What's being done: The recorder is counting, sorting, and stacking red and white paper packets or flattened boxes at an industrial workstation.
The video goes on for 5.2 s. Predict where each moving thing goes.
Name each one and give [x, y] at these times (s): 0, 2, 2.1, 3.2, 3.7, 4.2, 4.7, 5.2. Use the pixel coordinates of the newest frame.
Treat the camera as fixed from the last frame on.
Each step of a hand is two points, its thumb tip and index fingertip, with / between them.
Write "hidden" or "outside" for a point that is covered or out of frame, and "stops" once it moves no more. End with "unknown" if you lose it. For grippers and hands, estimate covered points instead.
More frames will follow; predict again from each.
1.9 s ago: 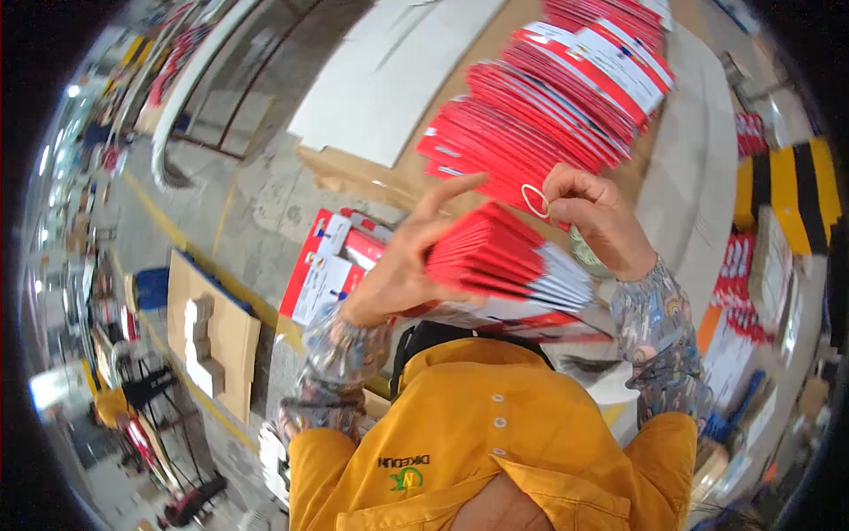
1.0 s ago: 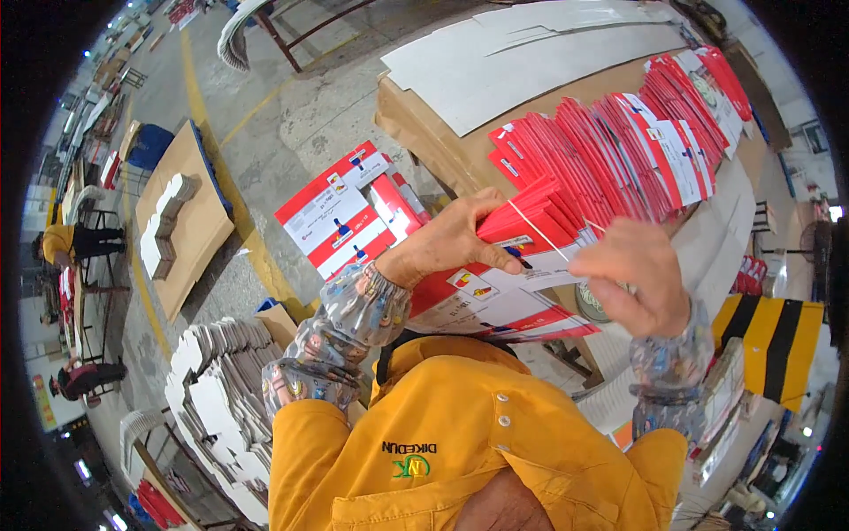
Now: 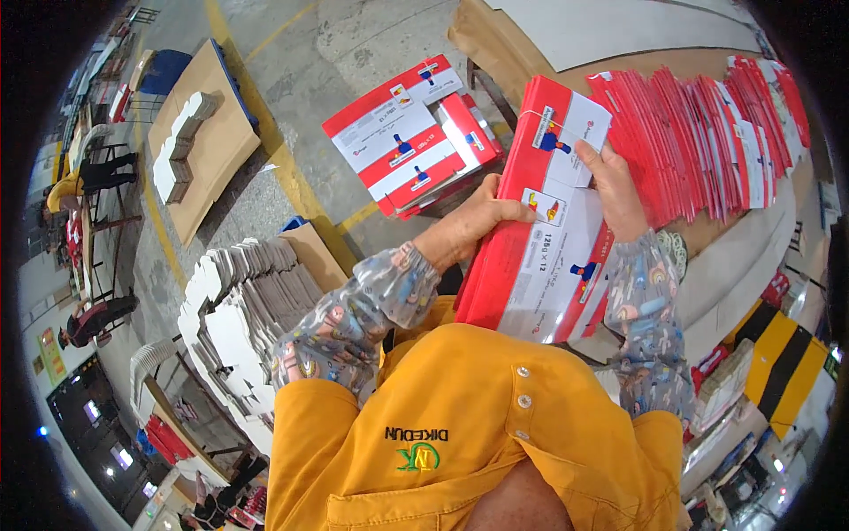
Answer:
bundle of red and white flattened boxes: [544, 226] [480, 226] [480, 226] [432, 133] [428, 128] [425, 131] [433, 136] [437, 110]
rubber band: [533, 115] [597, 205] [601, 212] hidden hidden hidden hidden hidden
left hand: [534, 217]/[523, 185] [469, 248]/[463, 197] [446, 251]/[436, 197] [364, 139]/[360, 133] [369, 107]/[366, 103] [370, 109]/[367, 96] [370, 116]/[369, 98] [367, 93]/[354, 75]
right hand: [587, 143]/[572, 144] [518, 235]/[504, 207] [522, 238]/[511, 211] [483, 171]/[488, 161] [444, 171]/[453, 173] [438, 171]/[447, 175] [435, 176]/[452, 178] [724, 217]/[725, 225]

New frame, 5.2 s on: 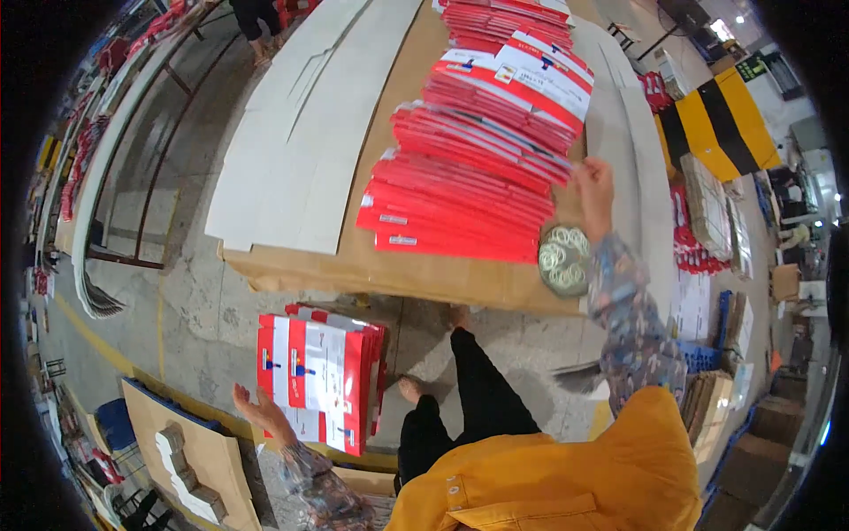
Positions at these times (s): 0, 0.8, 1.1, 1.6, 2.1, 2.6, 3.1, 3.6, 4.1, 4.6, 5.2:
bundle of red and white flattened boxes: [537, 73] [465, 112] [351, 194] [361, 207] [404, 177] [440, 174] [431, 141] [430, 170] [420, 246] [411, 323] [390, 285]
left hand: [261, 381]/[240, 378] [431, 161]/[426, 155] [306, 247]/[305, 239] [307, 270]/[298, 266] [348, 229]/[339, 224] [398, 189]/[384, 180] [423, 126]/[406, 129] [399, 194]/[384, 178] [414, 308]/[355, 246] [416, 385]/[376, 363] [317, 314]/[300, 303]
right hand: [579, 166]/[587, 166] [537, 186]/[535, 179] [542, 139]/[553, 109] [534, 140]/[529, 106] [533, 142]/[526, 111] [564, 84]/[554, 63] [503, 142]/[479, 87] [448, 242]/[424, 189] [428, 249]/[426, 178] [423, 361]/[416, 243] [535, 155]/[542, 134]

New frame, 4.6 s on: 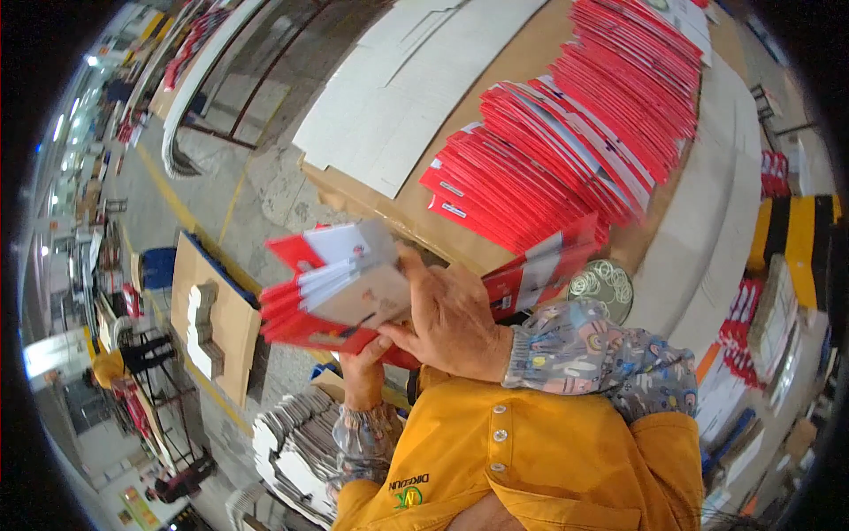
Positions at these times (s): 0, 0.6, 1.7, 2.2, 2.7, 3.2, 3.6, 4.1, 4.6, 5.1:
bundle of red and white flattened boxes: [391, 292] [415, 251] [450, 213] [436, 229] [457, 217] [446, 228] [444, 244] [428, 219] [465, 225] [456, 229]
left hand: [387, 340]/[371, 308] [345, 250]/[339, 235] [396, 209]/[388, 195] [390, 232]/[393, 185] [428, 259]/[427, 181] [439, 265]/[426, 192] [426, 247]/[421, 215] [368, 217]/[360, 196] [386, 196]/[389, 191] [397, 197]/[395, 192]
right hand: [391, 324]/[409, 235] [605, 183]/[621, 165] [423, 279]/[418, 227] [458, 252]/[451, 219] [477, 241]/[466, 212] [453, 250]/[445, 211] [442, 259]/[427, 222] [620, 192]/[635, 170] [623, 180]/[626, 166] [563, 187]/[556, 149]

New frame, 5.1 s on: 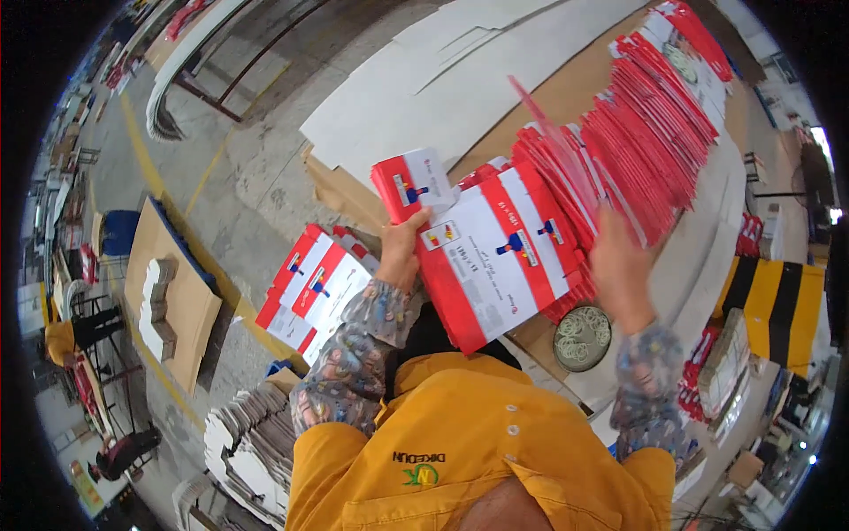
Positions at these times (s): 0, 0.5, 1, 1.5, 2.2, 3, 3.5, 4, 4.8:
bundle of red and white flattened boxes: [480, 252] [487, 233] [485, 205] [471, 224] [457, 226] [513, 280] [519, 342] [526, 335] [528, 339]
left hand: [429, 209]/[425, 202] [418, 194]/[431, 193] [451, 248]/[438, 191] [454, 264]/[440, 200] [483, 256]/[440, 213] [487, 321]/[444, 291] [487, 334]/[461, 315] [487, 330]/[465, 310] [502, 326]/[492, 312]
right hand: [598, 239]/[601, 207] [461, 281]/[450, 240] [483, 243]/[504, 196] [468, 253]/[482, 219] [409, 229]/[472, 95] [609, 419]/[651, 304] [562, 420]/[592, 393] [571, 407]/[591, 382] [589, 400]/[607, 359]

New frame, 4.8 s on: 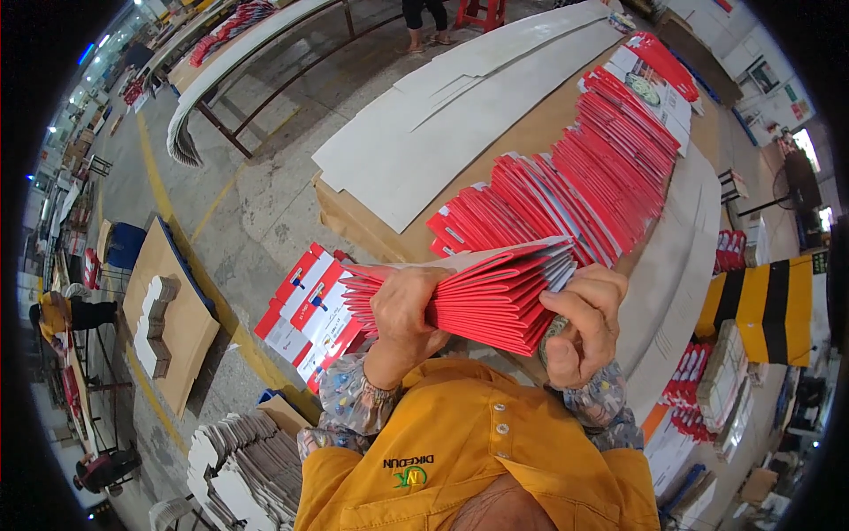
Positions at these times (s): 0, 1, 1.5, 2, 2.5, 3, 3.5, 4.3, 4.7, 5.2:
bundle of red and white flattened boxes: [478, 295] [480, 306] [482, 306] [472, 319] [450, 316] [465, 306] [425, 249] [433, 250] [434, 289] [443, 301]
few red and white flattened boxes: hidden hidden hidden [494, 271] [495, 276] [554, 272] [659, 197] [584, 153] stops
left hand: [461, 298]/[448, 279] [462, 305]/[455, 282] [457, 306]/[443, 281] [450, 319]/[445, 277] [436, 312]/[457, 256] [450, 301]/[456, 264] [390, 270]/[370, 239] [410, 197]/[407, 189] [394, 225]/[403, 224] [402, 216]/[400, 210]
right hand: [541, 342]/[547, 296] [545, 353]/[559, 304] [582, 268]/[565, 244] [575, 315]/[544, 271] [521, 274]/[527, 253] [619, 265]/[626, 248] [621, 125]/[619, 124] [420, 201]/[445, 200] [417, 242]/[436, 237] [411, 244]/[442, 232]

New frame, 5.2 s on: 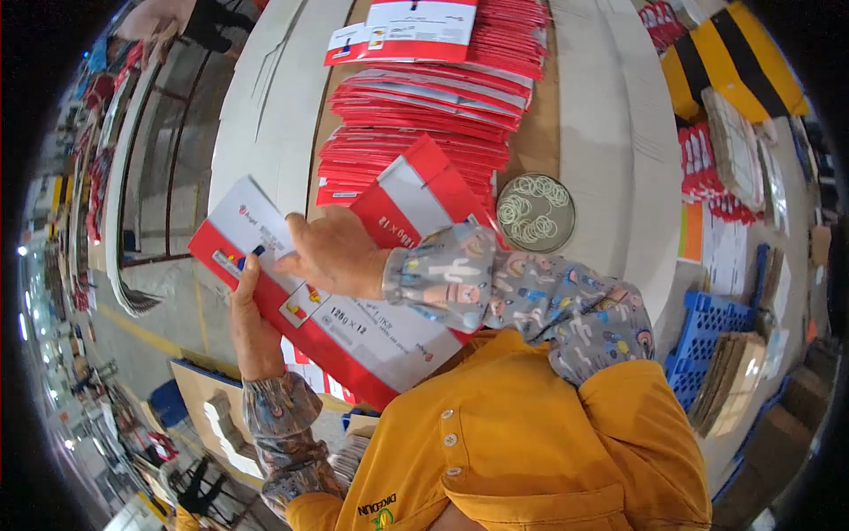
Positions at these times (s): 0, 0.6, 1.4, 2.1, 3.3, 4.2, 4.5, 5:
bundle of red and white flattened boxes: [358, 292] [348, 329] [369, 350] [440, 358] [367, 368] [338, 368] [243, 428] [247, 416]
rubber band: hidden hidden [558, 163] hidden [289, 334] [260, 375] [183, 401] [213, 383]
left hand: [254, 260]/[259, 246] [302, 363]/[250, 344] [349, 388]/[299, 346] [436, 402]/[403, 308] [323, 376]/[308, 333] [319, 418]/[311, 402] [267, 431]/[252, 436] [257, 431]/[234, 434]
right hand: [282, 273]/[303, 233] [549, 201]/[551, 197] [562, 171]/[559, 169] [395, 268]/[387, 257] [318, 313]/[314, 300] [353, 284]/[349, 263] [270, 365]/[248, 360] [255, 391]/[233, 403]

